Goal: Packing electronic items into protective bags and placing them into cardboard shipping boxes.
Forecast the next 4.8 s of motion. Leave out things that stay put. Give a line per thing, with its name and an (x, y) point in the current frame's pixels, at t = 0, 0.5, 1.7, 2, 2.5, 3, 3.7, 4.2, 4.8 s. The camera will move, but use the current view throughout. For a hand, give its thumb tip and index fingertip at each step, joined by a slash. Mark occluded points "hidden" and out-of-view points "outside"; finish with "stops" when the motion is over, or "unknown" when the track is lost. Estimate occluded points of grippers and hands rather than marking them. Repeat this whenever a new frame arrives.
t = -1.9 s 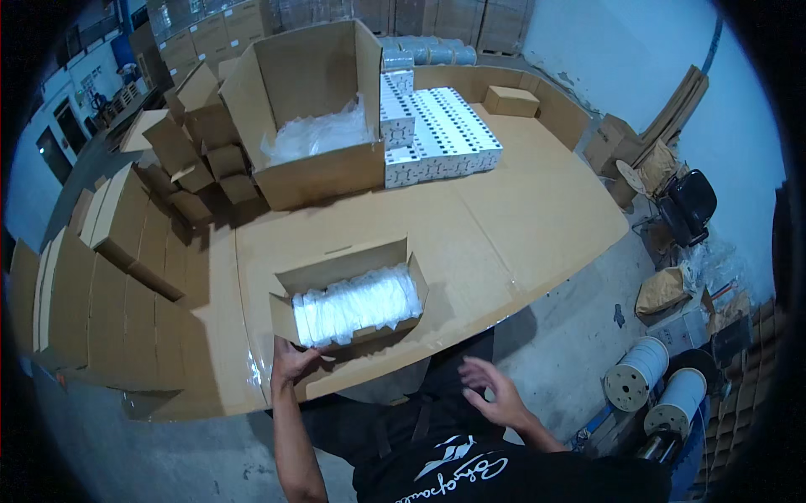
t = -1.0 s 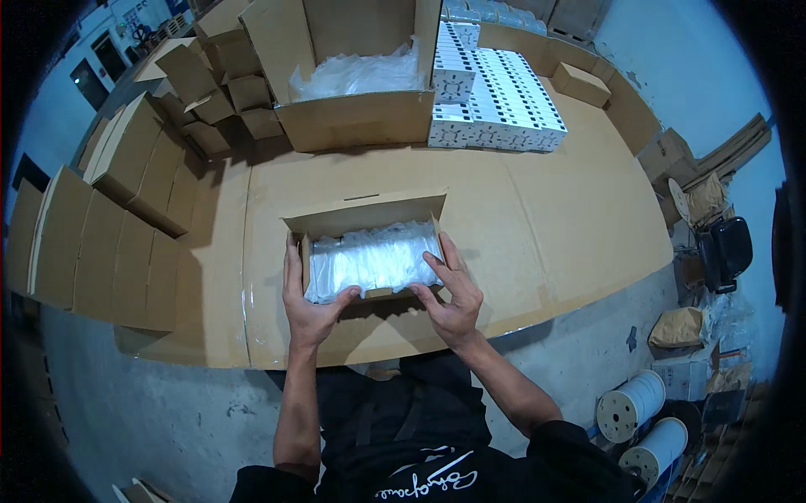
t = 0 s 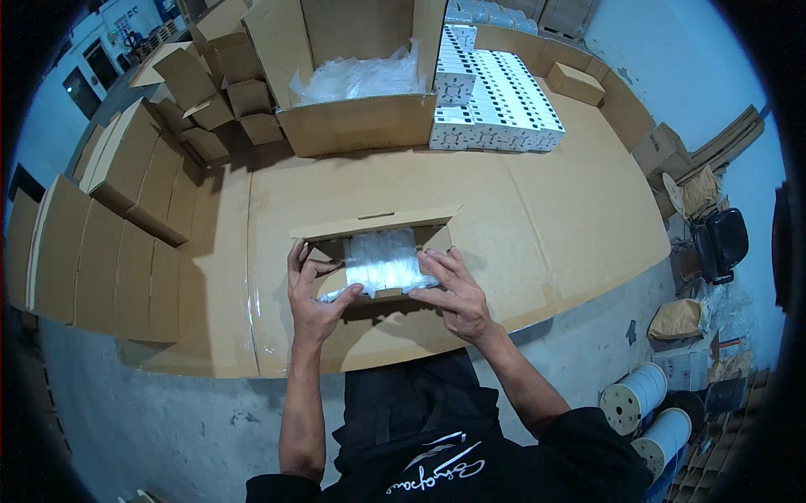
left hand: (361, 286)/(335, 269) (364, 288)/(334, 262) (331, 303)/(323, 295) (329, 304)/(319, 295) (330, 302)/(322, 295) (376, 307)/(365, 294) (378, 305)/(372, 297) (379, 295)/(371, 290) (356, 308)/(353, 294)
right hand: (432, 292)/(415, 286) (425, 297)/(414, 283) (428, 303)/(432, 286) (445, 285)/(449, 272) (445, 284)/(448, 275) (406, 307)/(403, 296) (403, 303)/(401, 296) (401, 292)/(403, 287) (431, 290)/(434, 285)

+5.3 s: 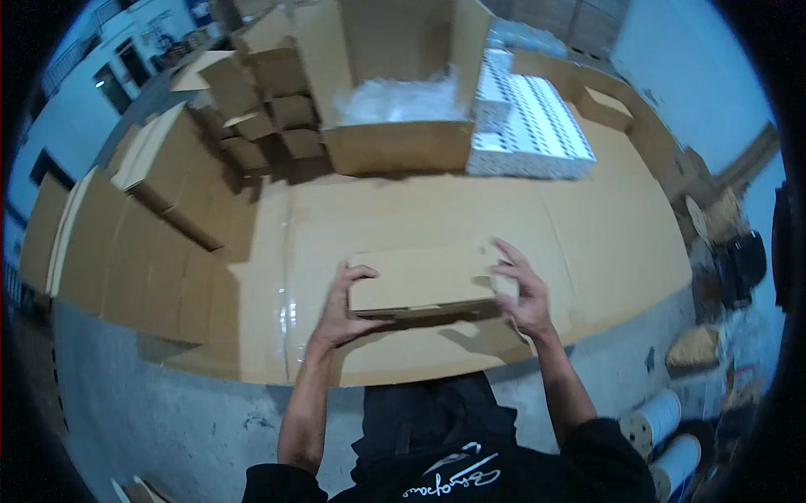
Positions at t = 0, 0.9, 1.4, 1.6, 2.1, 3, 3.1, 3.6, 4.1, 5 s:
cardboard box filled with bagged devices: (422, 283) (224, 269) (219, 295) (218, 293) stops
empty open cardboard box: (228, 84) (228, 84) (228, 84) (228, 84) (228, 84) (226, 67) (220, 66) (169, 94) (305, 217) (319, 206)
left hand: (390, 323)/(374, 276) (244, 307)/(201, 307) (240, 327)/(203, 335) (238, 323)/(201, 331) (228, 326)/(192, 351) (262, 74)/(199, 73) (253, 73)/(192, 75) (209, 118)/(131, 147) (349, 266)/(274, 269) (362, 247)/(299, 244)
right hand: (493, 292)/(490, 271) (516, 280)/(511, 267) (517, 282)/(512, 269) (517, 283)/(512, 271) (516, 286)/(513, 274) (506, 291)/(507, 281) (506, 291)/(504, 282) (507, 290)/(506, 275) (501, 287)/(501, 269) (358, 188)/(363, 181)

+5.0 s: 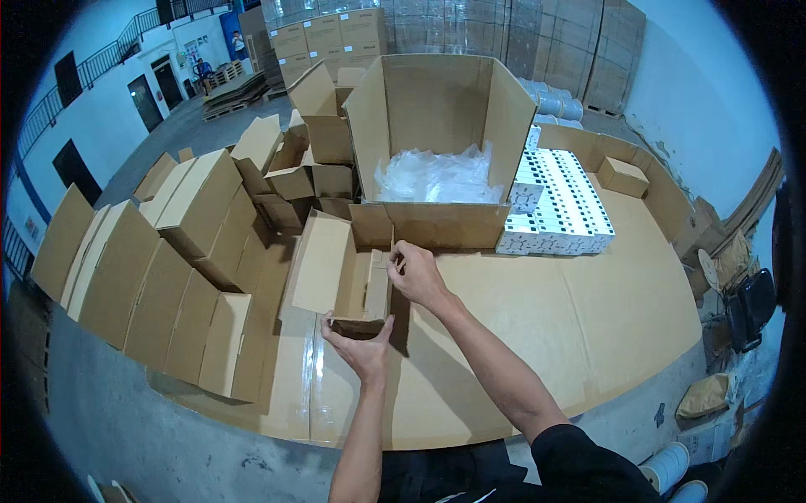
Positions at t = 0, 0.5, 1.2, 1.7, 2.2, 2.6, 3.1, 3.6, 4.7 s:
small white square device with logo: hidden (536, 134) (536, 134) (528, 138) (547, 149) (573, 207) (467, 283) (457, 257) (459, 264)
left hand: (390, 320)/(329, 313) (426, 378)/(404, 353) (477, 371)/(478, 354) (480, 373)/(475, 353) (478, 374)/(474, 356) (468, 330)/(464, 315) (429, 284)/(433, 279) (439, 271)/(431, 255) (446, 167)/(442, 160)
right hand: (389, 263)/(394, 256) (420, 267)/(424, 254) (541, 151)/(543, 135) (532, 143)/(534, 126) (553, 152)/(553, 141) (577, 210)/(582, 196) (477, 289)/(476, 274) (468, 278)/(472, 265) (485, 285)/(485, 256)

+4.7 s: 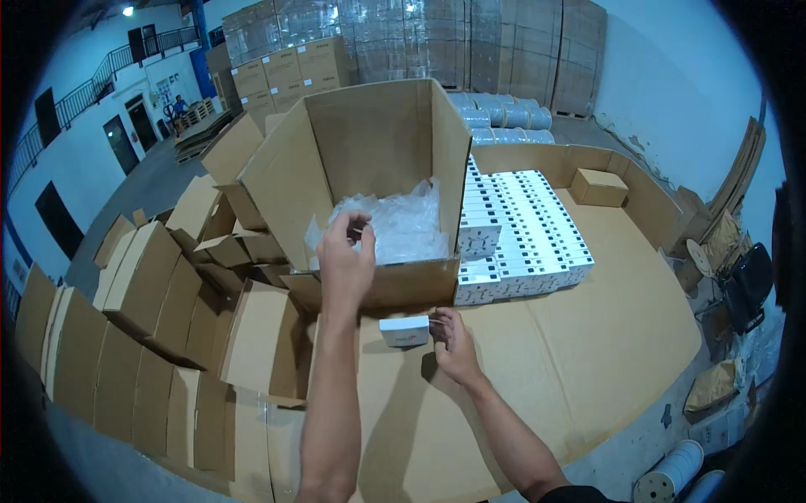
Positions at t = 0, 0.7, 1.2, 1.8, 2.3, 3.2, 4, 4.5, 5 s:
clear plastic bag: hidden (349, 219) (350, 215) (387, 375) (393, 386) (409, 401) (409, 403) (402, 397) (393, 395)
left hand: (369, 228)/(365, 219) (345, 214)/(346, 213) (336, 222)/(331, 218) (372, 373)/(372, 370) (370, 370)/(365, 372) (401, 389)/(386, 378) (409, 403)/(387, 378) (404, 392)/(384, 378) (366, 369)/(367, 375)
right hand: (439, 343)/(436, 311) (433, 346)/(431, 317) (438, 344)/(447, 324) (401, 386)/(409, 381) (419, 383)/(423, 361) (428, 371)/(427, 376) (419, 400)/(409, 392) (427, 390)/(414, 357) (422, 388)/(427, 381)

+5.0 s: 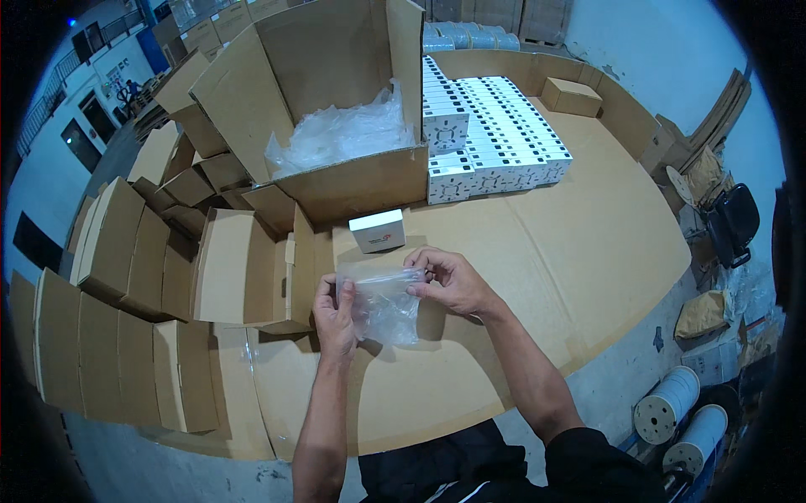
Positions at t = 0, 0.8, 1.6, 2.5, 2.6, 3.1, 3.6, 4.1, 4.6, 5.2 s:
small white square device with logo: (378, 231) (378, 231) (378, 231) (378, 231) (378, 231) (378, 231) (380, 230) (389, 195) (381, 208) (379, 231)
clear plastic bag: (380, 303) (376, 281) (383, 292) (368, 281) (361, 280) (376, 280) (373, 277) (377, 277) (374, 272) (377, 269)
left hand: (348, 278)/(350, 286) (391, 311)/(371, 289) (388, 310)/(363, 276) (386, 311)/(367, 285) (386, 305)/(370, 287) (386, 309)/(368, 290) (389, 306)/(368, 286) (390, 309)/(367, 282) stops
right hand: (411, 291)/(414, 283) (421, 246)/(421, 238) (414, 261)/(416, 237) (377, 269)/(377, 261) (373, 278)/(375, 269) (381, 228)/(372, 224) (400, 236)/(396, 215) (417, 208)/(428, 196) (415, 217)/(424, 203) (409, 228)/(420, 214)

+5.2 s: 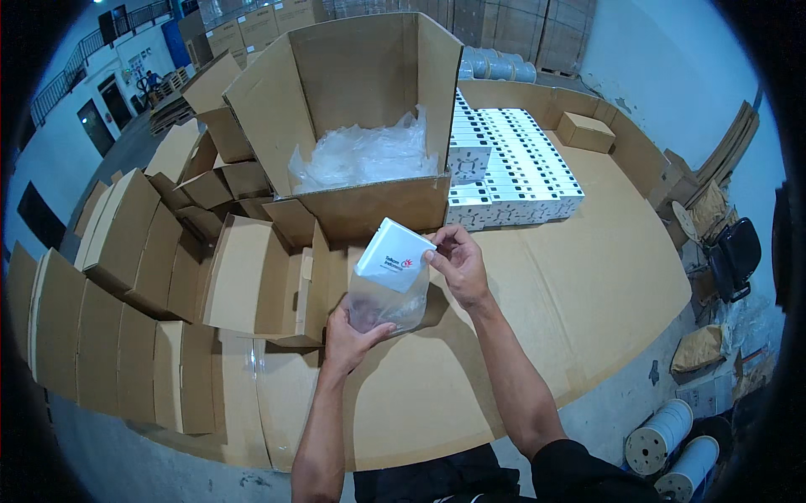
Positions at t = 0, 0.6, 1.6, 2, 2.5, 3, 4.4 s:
small white square device with logo: (394, 255) (392, 281) (383, 292) (385, 284) (395, 295) stops
left hand: (394, 327)/(373, 300) (392, 313)/(380, 296) (349, 274)/(360, 268) (368, 276)/(367, 264) (366, 281)/(363, 287) (364, 278)/(357, 285) (391, 297)/(383, 279)
right hand: (425, 254)/(436, 241) (413, 264)/(420, 253) (415, 259)/(415, 253) (399, 280)/(398, 260) (410, 279)/(410, 279) (416, 273)/(417, 263) (415, 295)/(408, 276)

